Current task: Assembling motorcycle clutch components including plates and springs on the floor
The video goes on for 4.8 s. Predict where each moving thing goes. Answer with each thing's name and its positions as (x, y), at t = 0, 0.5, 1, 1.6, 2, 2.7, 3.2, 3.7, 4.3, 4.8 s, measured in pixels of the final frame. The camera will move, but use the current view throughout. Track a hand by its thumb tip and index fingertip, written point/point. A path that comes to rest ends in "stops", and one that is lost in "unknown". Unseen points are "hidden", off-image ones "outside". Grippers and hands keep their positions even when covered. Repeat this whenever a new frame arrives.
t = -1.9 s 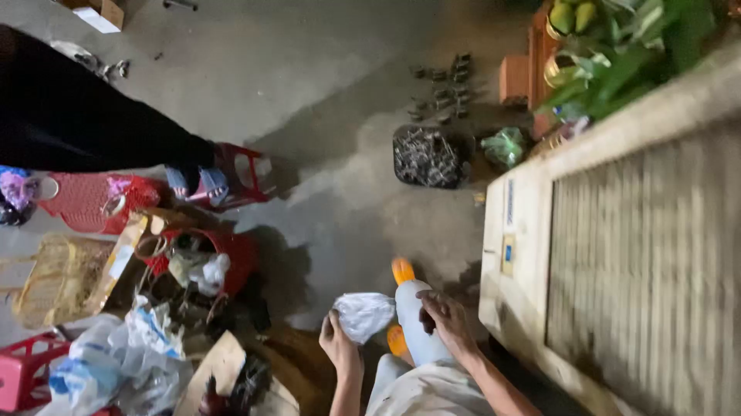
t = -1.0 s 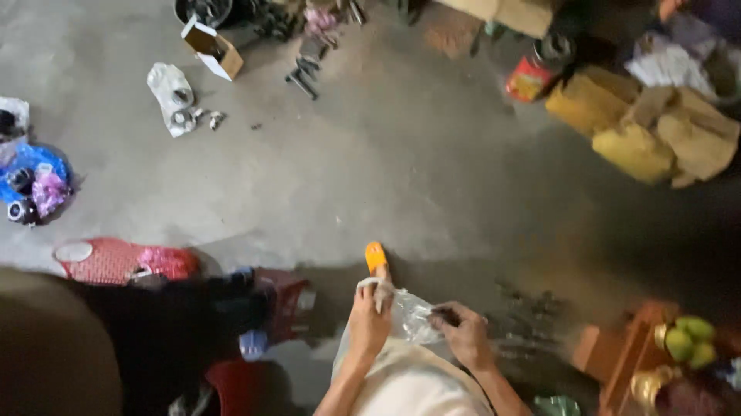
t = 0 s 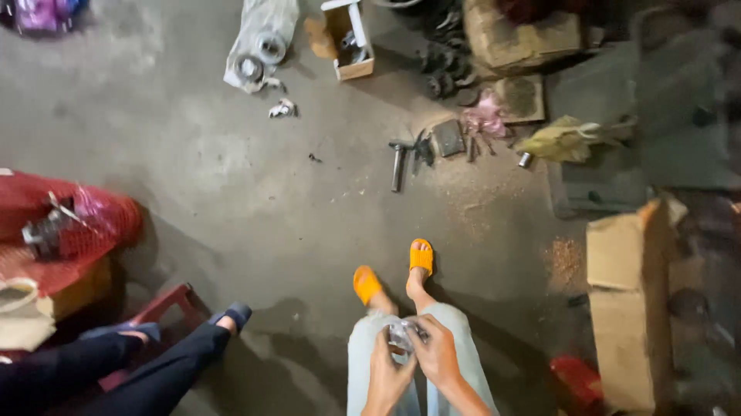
small clear plastic bag: (401, 336) (378, 256) (351, 216) (338, 160) (352, 163) (379, 170) (375, 173) (375, 161) (366, 146) (349, 130)
small dark clutch springs: (314, 157) (314, 157) (315, 153) (353, 148) (349, 165) hidden hidden hidden hidden hidden
left hand: (415, 354)/(392, 326) (371, 265)/(364, 256) (340, 223)/(339, 224) (332, 167)/(332, 169) (342, 166)/(340, 165) (361, 174)/(363, 171) (357, 178)/(357, 172) (361, 171)/(362, 170) (363, 162)/(363, 161) (348, 140)/(347, 142)
right hand: (408, 333)/(405, 326) (395, 254)/(389, 245) (321, 160)/(316, 143) (347, 152)/(345, 145) (375, 158)/(375, 144) (383, 172)/(380, 165) (382, 175)/(375, 169) (376, 177)/(379, 174) (374, 162)/(372, 158) (349, 145)/(353, 139)

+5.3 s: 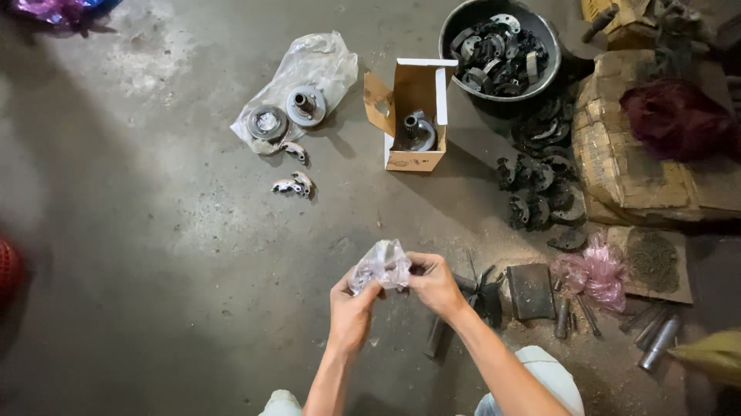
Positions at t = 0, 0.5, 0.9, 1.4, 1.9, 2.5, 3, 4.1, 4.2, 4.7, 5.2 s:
small clear plastic bag: (381, 267) (389, 250) (368, 263) (377, 261) (399, 276) (408, 269) (411, 275) (397, 238) (396, 230) hidden hidden
left hand: (380, 284)/(381, 272) (376, 292)/(360, 250) (377, 281)/(375, 267) (340, 270)/(330, 267) (383, 282)/(384, 276) (404, 278)/(398, 261) (404, 285)/(397, 273) (387, 247)/(382, 243) (383, 238)/(384, 230) (382, 234)/(389, 201) (394, 208)/(398, 184)
right hand: (396, 277)/(389, 264) (407, 261)/(400, 245) (389, 275)/(381, 262) (398, 265)/(397, 263) (405, 274)/(404, 273) (404, 270)/(405, 261) (413, 285)/(409, 253) (404, 240)/(401, 230) (398, 231)/(398, 222) (415, 106)/(411, 102) (410, 119)/(410, 120)

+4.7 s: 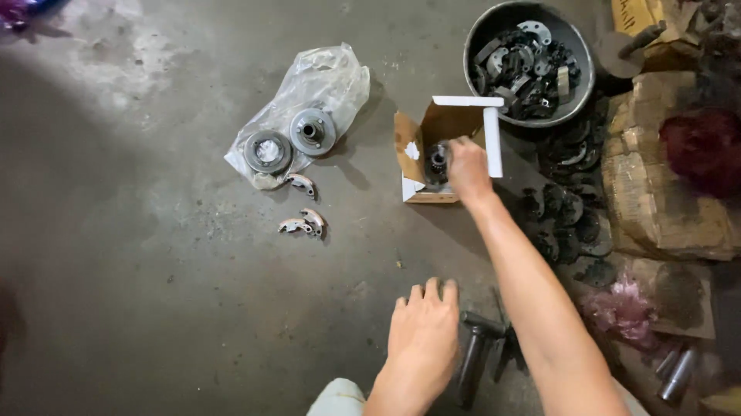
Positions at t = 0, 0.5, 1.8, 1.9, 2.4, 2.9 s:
left hand: (439, 332)/(445, 293) (450, 299)/(450, 266) (448, 305)/(447, 265) (446, 295)/(447, 270) (449, 286)/(450, 270) (449, 287)/(449, 263)
right hand: (451, 148)/(446, 143) (443, 159)/(441, 160) (446, 151)/(440, 156) (443, 147)/(436, 157) (447, 156)/(449, 158) (437, 159)/(437, 160)

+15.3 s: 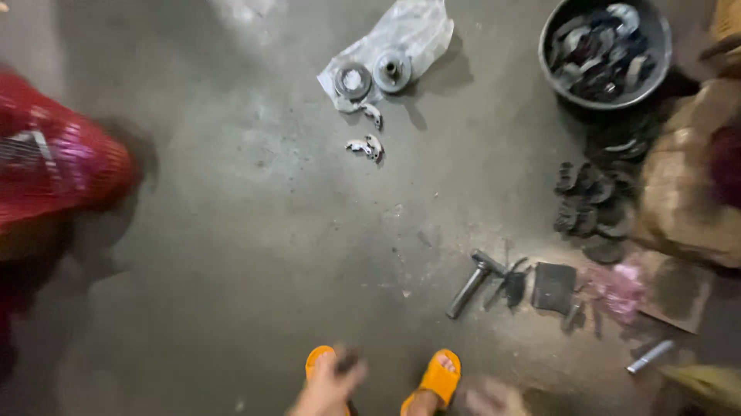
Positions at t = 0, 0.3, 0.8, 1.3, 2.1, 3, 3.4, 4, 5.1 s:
large clear plastic bag: (391, 49) (391, 49) (399, 51) (448, 83) (453, 169) (453, 169) (452, 171) (440, 166) (437, 173)
silver clutch pulley with shaft: (393, 72) (393, 72) (393, 72) (439, 97) (429, 164) (363, 176) stops
dark ring-shaped clutch plates: (352, 80) (352, 80) (352, 80) (404, 74) (452, 136) stops
left hand: (356, 351)/(350, 339) (345, 242)/(335, 202) (346, 235)/(338, 195) (348, 240)/(338, 195) (342, 221)/(329, 197) (317, 225)/(309, 215) (449, 220)/(433, 189) (399, 206)/(396, 211) (403, 192)/(399, 186)
right hand: (466, 366)/(465, 351) (450, 202)/(451, 199) (429, 84)/(423, 51) (465, 122)/(463, 119) (424, 160)/(438, 152) (411, 176)/(421, 151) (481, 189)/(484, 182) (455, 183)/(450, 177) (456, 176)/(459, 173)

